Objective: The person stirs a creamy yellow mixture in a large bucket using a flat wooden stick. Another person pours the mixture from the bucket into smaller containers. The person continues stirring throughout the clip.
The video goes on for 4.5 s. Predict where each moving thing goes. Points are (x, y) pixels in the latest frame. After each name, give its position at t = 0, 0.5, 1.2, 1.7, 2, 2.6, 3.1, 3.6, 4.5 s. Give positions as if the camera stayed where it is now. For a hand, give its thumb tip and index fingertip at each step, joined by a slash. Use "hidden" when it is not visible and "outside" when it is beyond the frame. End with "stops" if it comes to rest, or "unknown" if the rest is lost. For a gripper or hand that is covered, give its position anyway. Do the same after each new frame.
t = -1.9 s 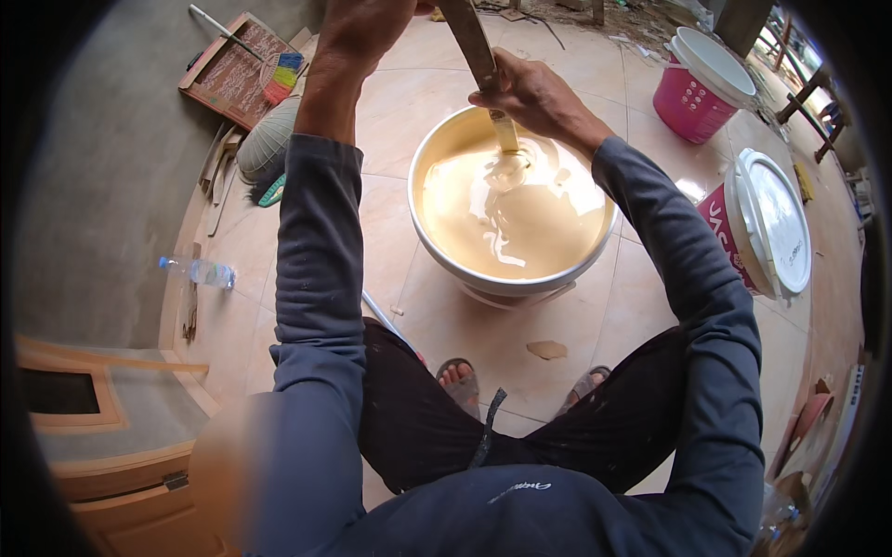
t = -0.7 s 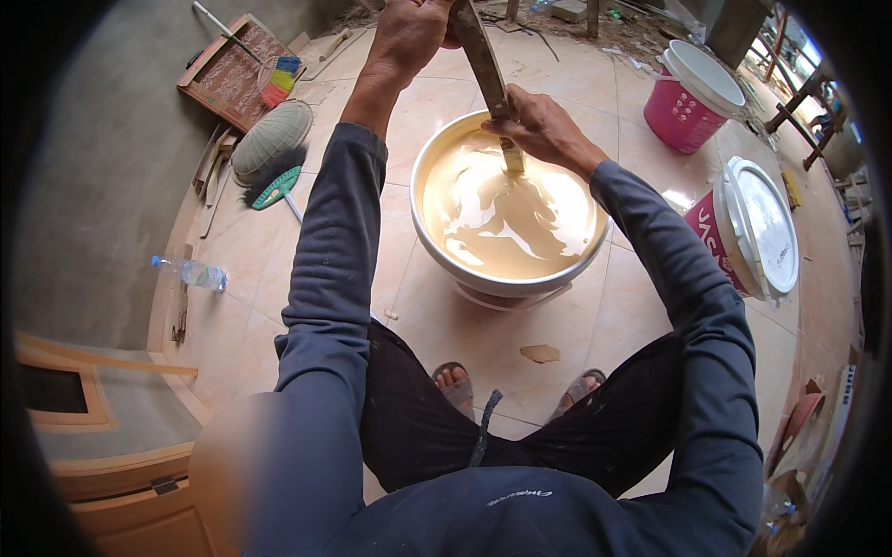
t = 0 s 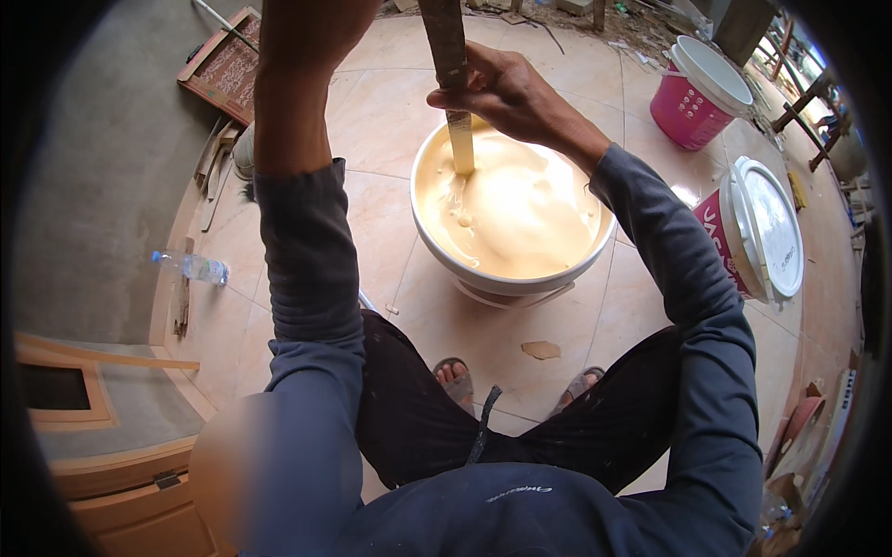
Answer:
flat wooden stirring stick: (449, 63) (480, 90) (483, 60) (484, 92) (447, 79) (491, 83) (470, 63) (493, 94) (531, 92)
left hand: outside outside/(471, 3) outside outside/(469, 6) unknown
right hand: (432, 102)/(442, 83) (463, 135)/(476, 129) (474, 93)/(491, 75) (475, 139)/(486, 131) (433, 121)/(443, 99) (488, 134)/(499, 126) (459, 103)/(473, 92) (488, 139)/(499, 132) (520, 125)/(528, 111)

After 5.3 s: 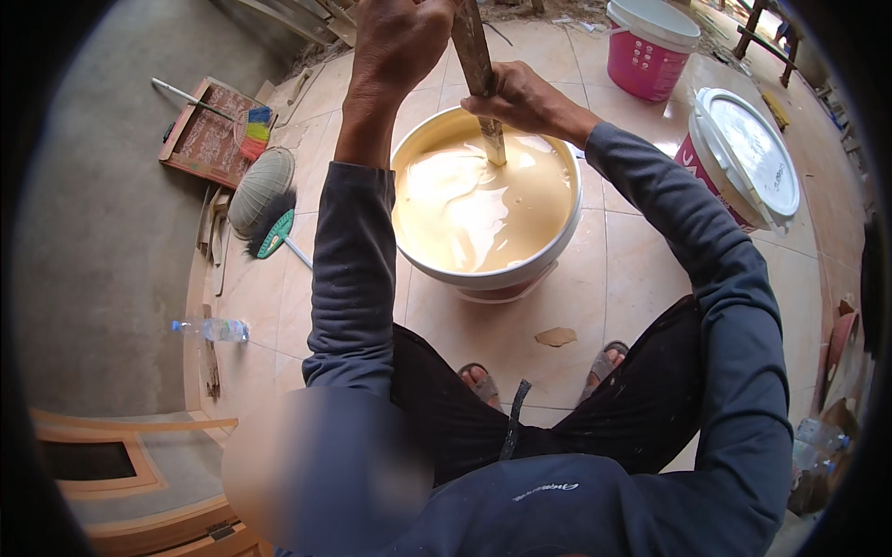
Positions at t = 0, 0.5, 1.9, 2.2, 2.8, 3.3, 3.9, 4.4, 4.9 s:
flat wooden stirring stick: (477, 67) (478, 96) (539, 73) (560, 99) (611, 148) (582, 96) (610, 139) (589, 94) (596, 121)
right hand: (471, 107)/(484, 102) (458, 144)/(458, 137) (500, 119)/(510, 118) (518, 141)/(527, 142) (642, 115)/(642, 119) (562, 89)/(569, 93) (600, 111)/(606, 119) (600, 64)/(603, 70) (561, 135)/(571, 142)

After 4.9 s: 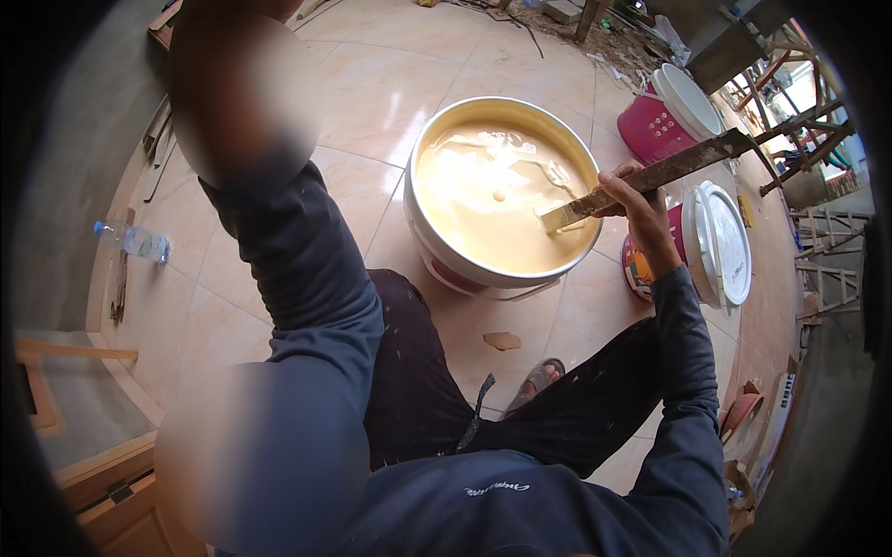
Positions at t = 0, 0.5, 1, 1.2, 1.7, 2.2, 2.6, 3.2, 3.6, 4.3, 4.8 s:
flat wooden stirring stick: (644, 180) (654, 184) (641, 180) (648, 200) (661, 159) (648, 188) (657, 208) (647, 195) (653, 229) (644, 184) (653, 189)
right hand: (611, 175)/(612, 183) (696, 176)/(692, 178) (599, 176)/(604, 184) (629, 186)/(630, 193) (681, 140)/(677, 141) (600, 184)/(607, 191) (685, 192)/(682, 191) (597, 189)/(604, 197) (671, 210)/(668, 212) (593, 181)/(600, 188) (671, 173)/(670, 175)

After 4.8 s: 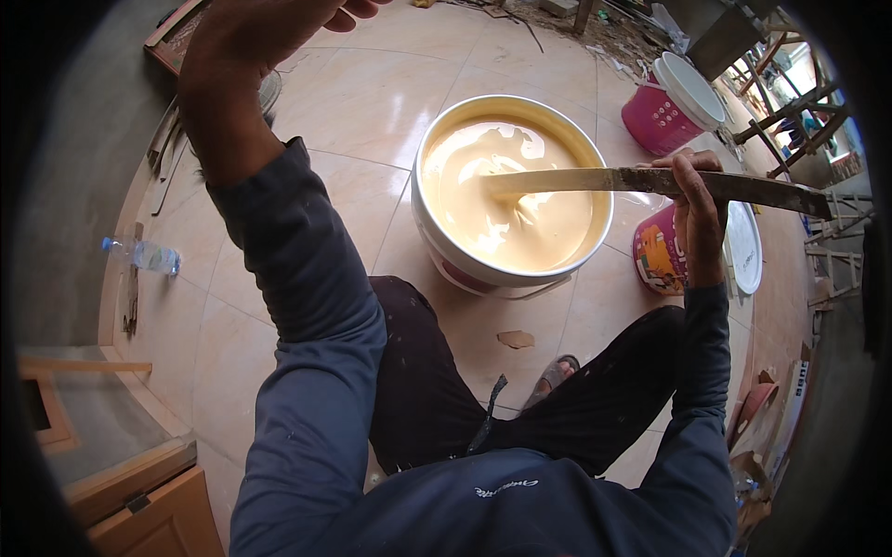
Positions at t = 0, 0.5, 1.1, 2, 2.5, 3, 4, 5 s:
flat wooden stirring stick: (658, 180) (636, 159) (653, 170) (639, 162) (653, 134) (621, 117) (631, 94) (638, 87)
right hand: (675, 162)/(675, 164) (594, 157)/(602, 165) (684, 149)/(680, 149) (602, 161)/(610, 170) (685, 102)/(680, 106) (581, 123)/(592, 132) (608, 84)/(613, 93) (631, 65)/(629, 69)

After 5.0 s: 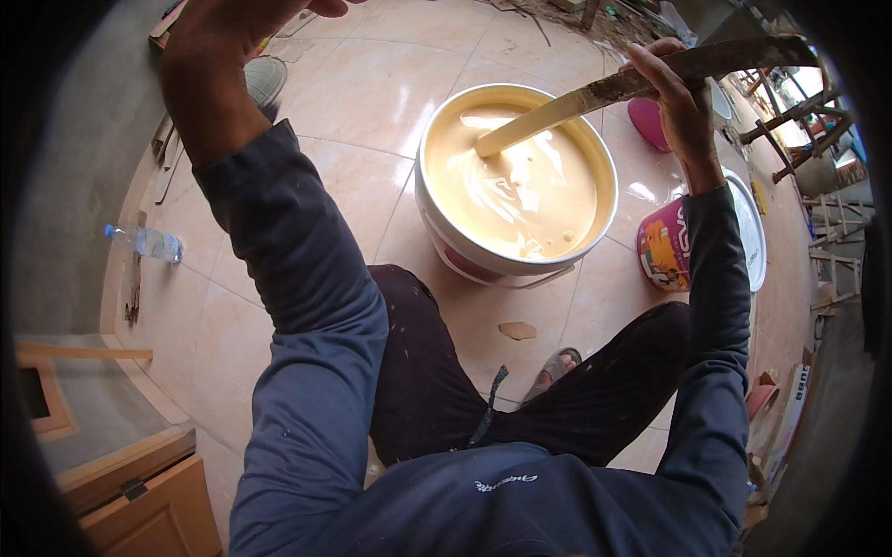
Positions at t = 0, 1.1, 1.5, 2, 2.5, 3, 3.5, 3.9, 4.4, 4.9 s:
flat wooden stirring stick: (644, 78) (657, 106) (629, 130) (616, 138) (636, 121) (660, 144) (653, 125) (663, 137) (667, 120) (656, 152)
right hand: (637, 56)/(635, 60) (682, 83)/(679, 86) (613, 120)/(619, 127) (663, 111)/(659, 111) (593, 123)/(604, 134) (681, 122)/(675, 122) (612, 121)/(618, 131) (628, 141)/(629, 147) (656, 104)/(653, 108) (652, 130)/(649, 137)

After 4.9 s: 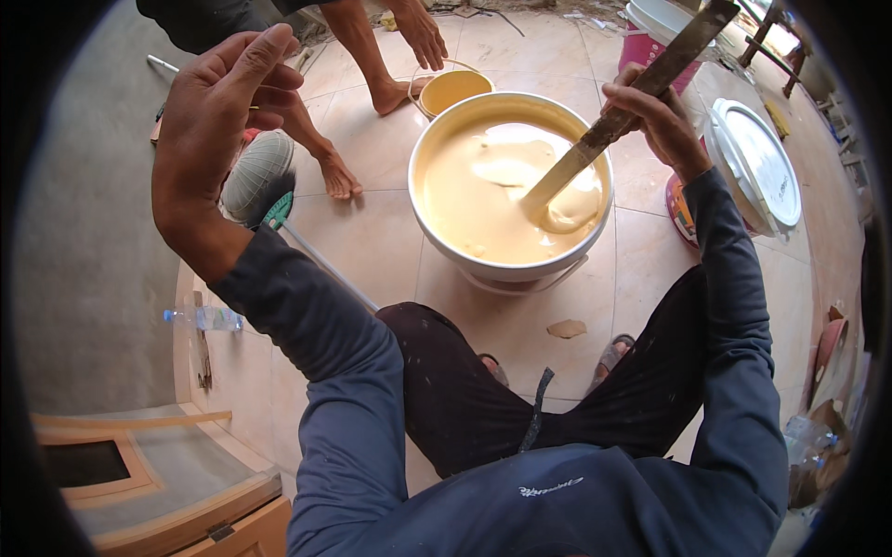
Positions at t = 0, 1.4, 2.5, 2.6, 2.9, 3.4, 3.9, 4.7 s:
flat wooden stirring stick: (627, 111) (613, 70) (606, 79) (605, 82) (594, 95) (622, 83) (605, 99) (600, 89)
left hand: (285, 28)/(293, 53) (293, 31)/(299, 50) (293, 35)/(295, 59) (294, 33)/(297, 57) (375, 23)/(369, 45) (333, 29)/(330, 50) (318, 31)/(315, 52) (320, 34)/(315, 56)
right hand: (613, 91)/(615, 98) (589, 60)/(595, 66) (564, 91)/(577, 95) (559, 100)/(574, 104) (551, 128)/(567, 131) (586, 77)/(596, 83) (574, 115)/(584, 120) (557, 112)/(574, 119)

